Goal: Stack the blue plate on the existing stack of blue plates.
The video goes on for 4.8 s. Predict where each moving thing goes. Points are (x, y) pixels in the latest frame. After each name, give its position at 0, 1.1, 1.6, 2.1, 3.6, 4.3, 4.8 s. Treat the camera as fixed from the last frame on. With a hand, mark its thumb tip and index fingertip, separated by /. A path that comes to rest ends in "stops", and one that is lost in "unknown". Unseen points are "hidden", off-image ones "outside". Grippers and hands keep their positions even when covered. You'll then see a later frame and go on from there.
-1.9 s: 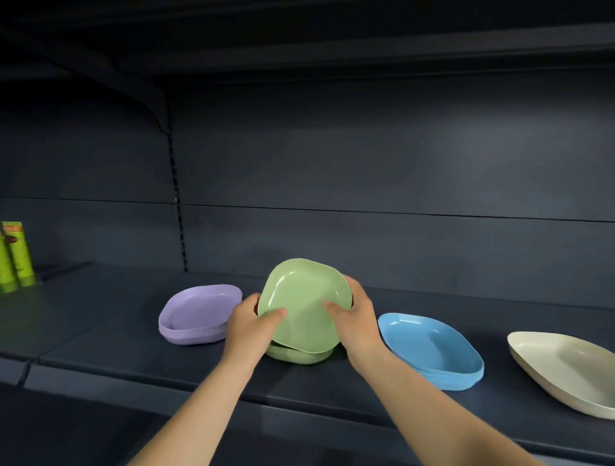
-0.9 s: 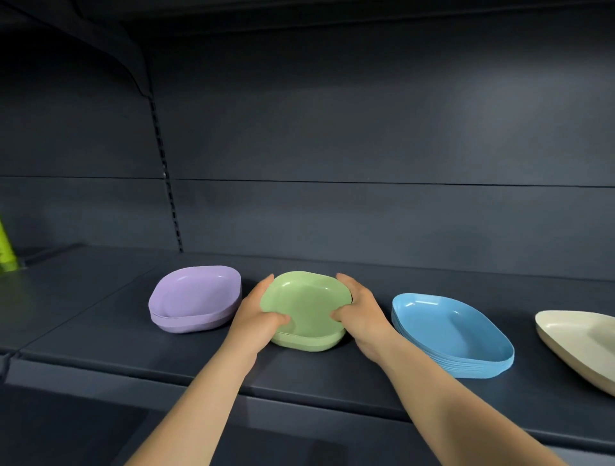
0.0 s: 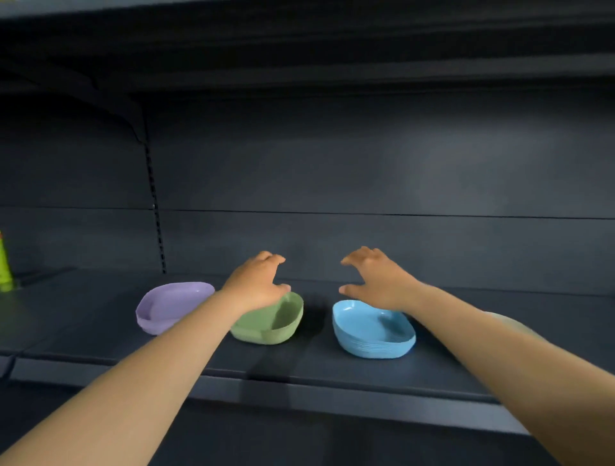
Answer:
left hand: (291, 283)/(284, 254) outside outside outside outside outside outside
right hand: (337, 287)/(340, 257) outside outside outside outside outside outside

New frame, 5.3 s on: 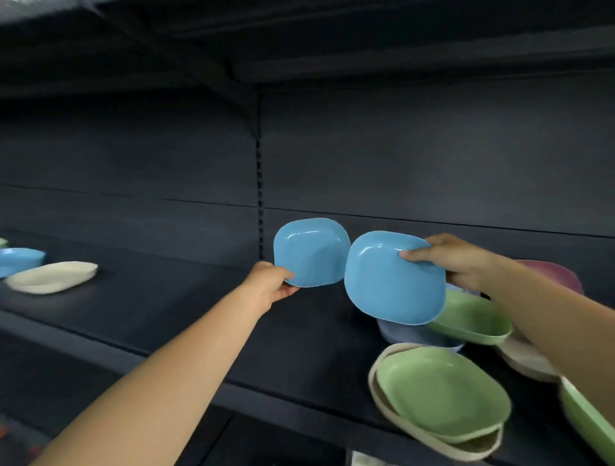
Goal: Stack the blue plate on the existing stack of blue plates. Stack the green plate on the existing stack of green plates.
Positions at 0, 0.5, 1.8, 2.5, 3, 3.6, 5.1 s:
bright blue plate: (311, 252) (92, 257) outside outside hidden hidden hidden
bright blue plate: (395, 278) (140, 272) (12, 225) (29, 243) outside (6, 258) (18, 257)
left hand: (293, 277)/(292, 272) (82, 276)/(82, 271) outside outside outside outside/(9, 243) (89, 294)/(121, 261)
right hand: (400, 256)/(398, 257) (172, 248)/(175, 247) (36, 215)/(37, 215) (51, 234)/(52, 232) (29, 247)/(31, 247) (24, 265)/(36, 249) (97, 316)/(141, 269)

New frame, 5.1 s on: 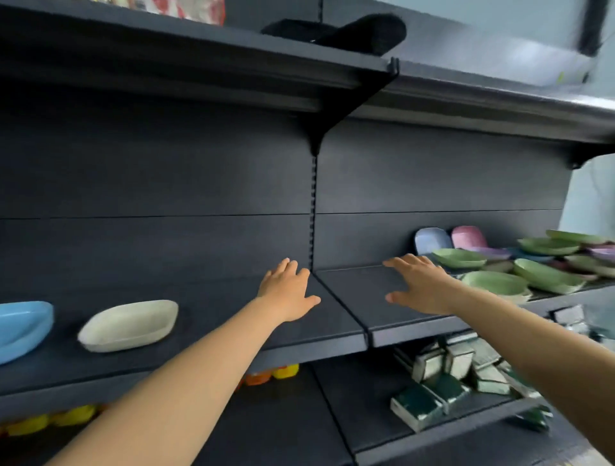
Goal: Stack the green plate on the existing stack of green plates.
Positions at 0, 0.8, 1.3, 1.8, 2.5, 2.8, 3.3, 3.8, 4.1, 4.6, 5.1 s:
green square plate: (459, 258) (459, 258) (466, 257) (457, 259) (454, 232) (431, 230) (341, 255) (201, 259) (189, 263) (228, 257) (260, 268)
green square plate: (547, 274) (547, 274) (547, 274) (539, 282) (513, 246) (487, 242) (405, 268) (304, 282) (264, 302) (260, 305) (267, 299)
left hand: (320, 294)/(307, 265) (471, 264)/(450, 252) (462, 251)/(444, 253) (449, 266)/(442, 263) (438, 245)/(442, 245) (414, 246)/(416, 246) (314, 274)/(318, 275) (171, 284)/(165, 282) (166, 286)/(163, 286) (206, 275)/(208, 274) (235, 279)/(237, 270)
right hand: (382, 293)/(383, 256) (543, 281)/(541, 258) (541, 265)/(530, 248) (519, 269)/(524, 265) (504, 235)/(501, 236) (474, 234)/(472, 234) (395, 257)/(388, 257) (300, 268)/(298, 268) (265, 289)/(263, 288) (260, 288)/(261, 290) (269, 267)/(266, 257)

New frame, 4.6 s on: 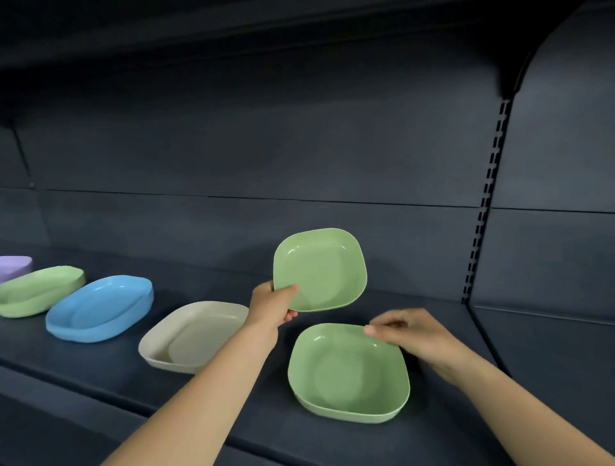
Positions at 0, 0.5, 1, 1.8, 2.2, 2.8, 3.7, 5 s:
green square plate: (320, 270) (359, 308) (349, 351) (343, 368) (341, 358) stops
green square plate: (348, 371) (345, 394) (345, 394) hidden hidden hidden hidden hidden
left hand: (295, 287)/(296, 286) (322, 309)/(328, 294) (324, 324)/(332, 314) (324, 349)/(335, 327) (364, 313)/(358, 293) outside outside outside
right hand: (362, 330)/(365, 331) (382, 300)/(379, 280) (373, 340)/(367, 314) (369, 373)/(357, 332) (446, 329)/(445, 300) outside unknown

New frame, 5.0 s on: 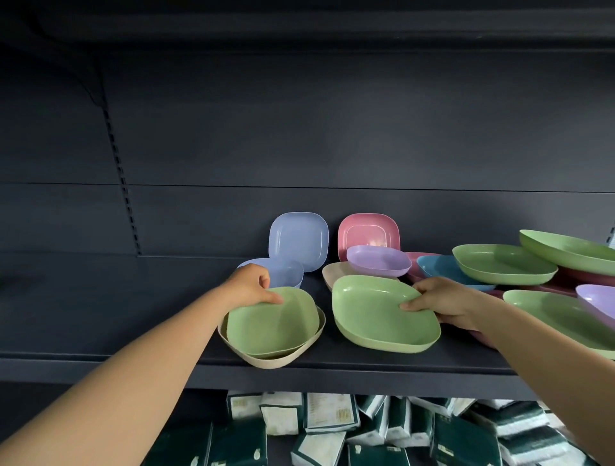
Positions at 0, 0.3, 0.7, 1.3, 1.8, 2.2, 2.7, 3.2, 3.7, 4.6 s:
small green plate: (273, 321) (269, 310) (174, 274) outside outside outside outside outside outside outside
green square plate: (385, 313) (374, 290) (245, 273) outside outside outside outside outside outside outside
left hand: (284, 300)/(264, 289) (266, 278)/(245, 274) (159, 267)/(158, 268) outside outside outside outside outside outside outside
right hand: (401, 311)/(400, 308) (396, 289)/(387, 282) (279, 260)/(278, 255) outside outside outside outside outside outside outside

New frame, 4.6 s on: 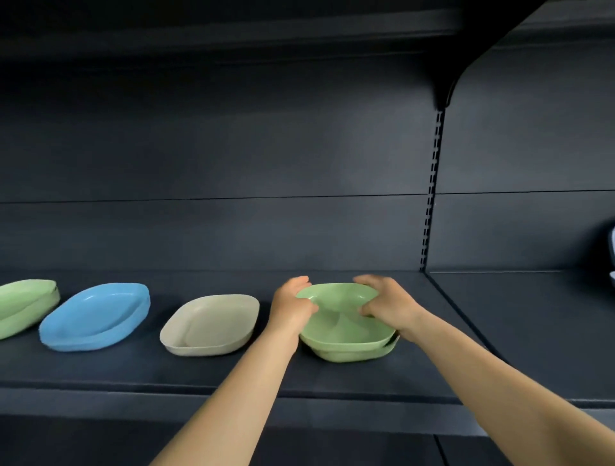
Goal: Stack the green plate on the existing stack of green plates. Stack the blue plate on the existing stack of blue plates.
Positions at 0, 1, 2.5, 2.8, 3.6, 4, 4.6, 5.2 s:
periwinkle square plate: hidden hidden outside outside outside (596, 259) (277, 317) (155, 289)
beige square plate: outside outside outside outside outside outside (409, 308) (322, 280)
left hand: (313, 310)/(308, 278) (322, 316)/(322, 288) outside outside outside/(601, 293) (551, 283)/(528, 281) (241, 339)/(217, 333) (128, 315)/(114, 309)
right hand: (362, 314)/(353, 279) (374, 313)/(357, 281) outside outside outside outside (454, 302)/(447, 294) (348, 269)/(347, 263)

